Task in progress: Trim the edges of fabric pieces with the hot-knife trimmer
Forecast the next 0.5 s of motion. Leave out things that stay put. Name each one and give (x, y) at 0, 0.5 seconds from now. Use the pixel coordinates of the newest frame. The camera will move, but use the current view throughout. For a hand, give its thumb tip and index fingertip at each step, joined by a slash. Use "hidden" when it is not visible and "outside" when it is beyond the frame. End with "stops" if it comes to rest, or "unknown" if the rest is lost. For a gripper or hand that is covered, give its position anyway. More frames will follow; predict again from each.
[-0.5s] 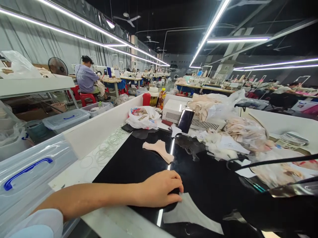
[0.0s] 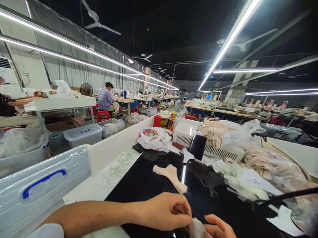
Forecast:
translucent mesh fabric piece: (197, 229) (172, 174)
left hand: (189, 224)/(188, 220) (168, 171)/(170, 163)

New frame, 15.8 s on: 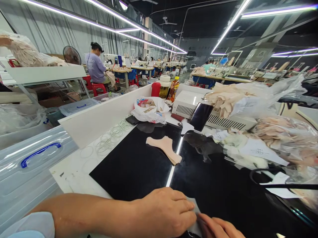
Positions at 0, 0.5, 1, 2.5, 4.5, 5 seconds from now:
black hot-knife trimmer: hidden hidden hidden (263, 204) hidden outside
translucent mesh fabric piece: (194, 215) (202, 232) (203, 235) (201, 230) outside outside
left hand: (186, 221)/(190, 223) outside outside/(192, 232) outside/(193, 231) outside outside

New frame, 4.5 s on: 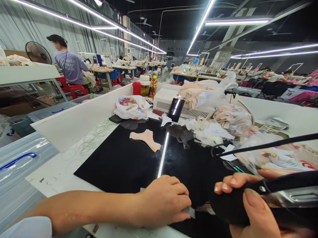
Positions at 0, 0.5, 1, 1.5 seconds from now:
black hot-knife trimmer: (258, 198) (254, 199) (254, 209) (258, 213)
translucent mesh fabric piece: (190, 212) (190, 213) (189, 213) (174, 198)
left hand: (192, 220)/(184, 207) (192, 217)/(183, 208) (192, 217)/(183, 210) (168, 211)/(171, 196)
right hand: (237, 185)/(262, 177) (227, 184)/(251, 177) (241, 200)/(256, 185) (248, 200)/(263, 184)

